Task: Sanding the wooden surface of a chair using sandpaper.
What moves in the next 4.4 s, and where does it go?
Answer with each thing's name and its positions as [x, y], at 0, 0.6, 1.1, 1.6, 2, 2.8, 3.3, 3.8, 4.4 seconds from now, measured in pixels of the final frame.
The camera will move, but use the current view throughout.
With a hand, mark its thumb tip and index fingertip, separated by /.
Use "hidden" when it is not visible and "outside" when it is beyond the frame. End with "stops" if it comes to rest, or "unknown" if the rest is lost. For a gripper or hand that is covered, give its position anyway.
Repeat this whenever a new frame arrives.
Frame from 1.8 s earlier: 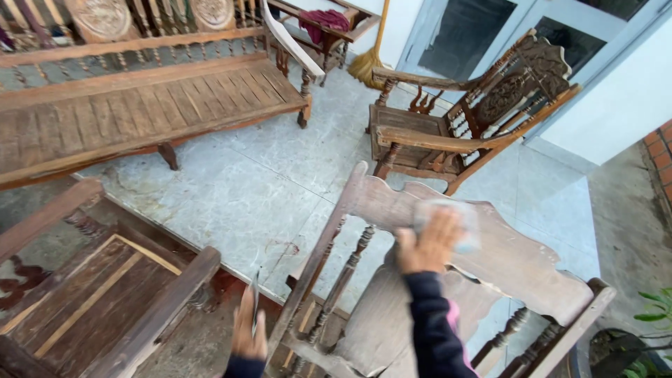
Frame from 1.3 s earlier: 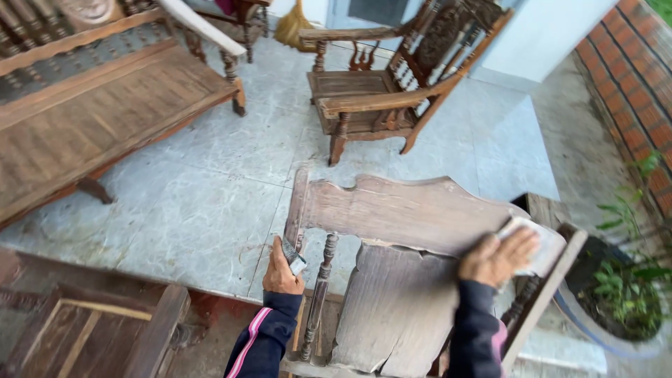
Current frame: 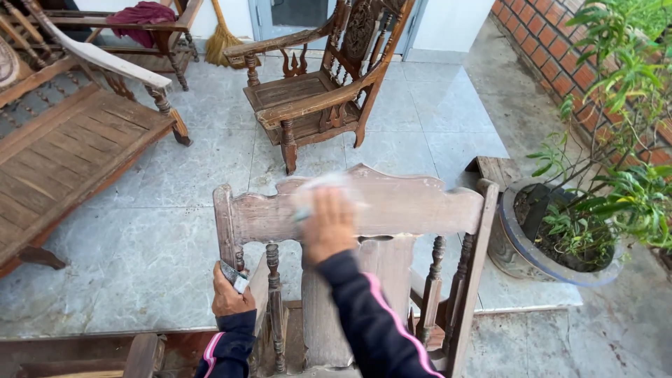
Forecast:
light gray folded sandpaper: [327, 197] [381, 277] [346, 248] [324, 263] [322, 346] [355, 279] [368, 269] [400, 253] [398, 254]
dark gray folded sandpaper: [233, 277] [233, 277] [229, 281] [225, 284] [223, 286] [219, 284] stops
left hand: [243, 282]/[215, 262] [238, 276]/[212, 261] [235, 282]/[207, 267] [230, 285]/[204, 270] [231, 282]/[203, 271] stops
right hand: [316, 220]/[330, 192] [362, 293]/[376, 269] [322, 286]/[330, 259] [306, 300]/[308, 273] [309, 372]/[305, 344] [334, 309]/[346, 284] [347, 298]/[358, 272] [375, 286]/[391, 260] [375, 280]/[394, 255]

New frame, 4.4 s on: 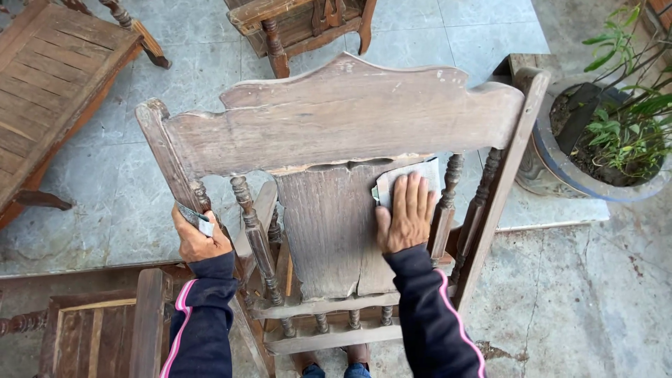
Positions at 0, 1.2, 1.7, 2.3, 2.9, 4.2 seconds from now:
light gray folded sandpaper: [407, 184] [367, 235] [329, 200] [310, 259] [336, 282] [340, 183]
dark gray folded sandpaper: [194, 219] [200, 216] [199, 219] [202, 217] [194, 216] [213, 127]
left hand: [210, 213]/[175, 204] [210, 212]/[172, 202] [209, 215]/[171, 204] [208, 216]/[171, 203] [203, 211]/[166, 200] [235, 160]/[207, 110]
right hand: [379, 213]/[402, 184] [340, 256]/[358, 229] [301, 241]/[314, 208] [295, 288]/[295, 257] [327, 298]/[332, 272] [322, 210]/[336, 178]

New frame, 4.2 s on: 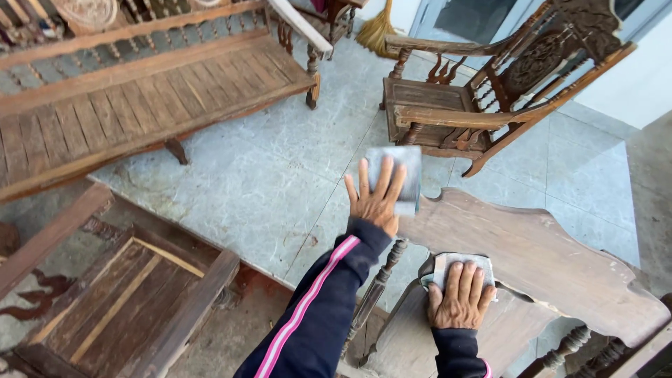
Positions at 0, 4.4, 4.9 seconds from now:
light gray folded sandpaper: [461, 272] hidden [438, 254]
dark gray folded sandpaper: [393, 178] [345, 190] [339, 202]
left hand: [388, 208]/[401, 166] [363, 218]/[350, 190] [352, 221]/[334, 189]

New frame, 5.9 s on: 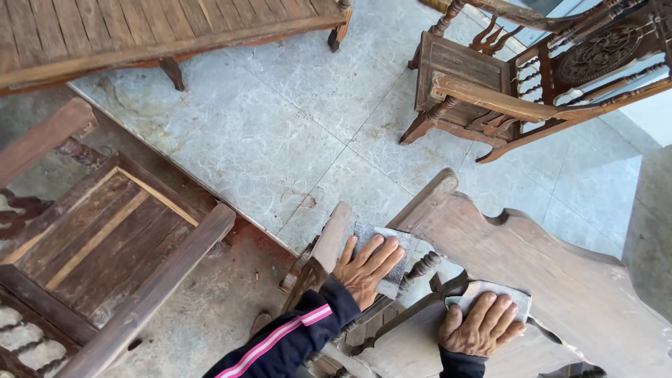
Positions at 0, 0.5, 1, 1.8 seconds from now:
dark gray folded sandpaper: [380, 255] [369, 268] [376, 259] [424, 218]
left hand: [388, 280]/[407, 249] [393, 283]/[393, 253] [395, 283]/[399, 247] [431, 246]/[437, 209]

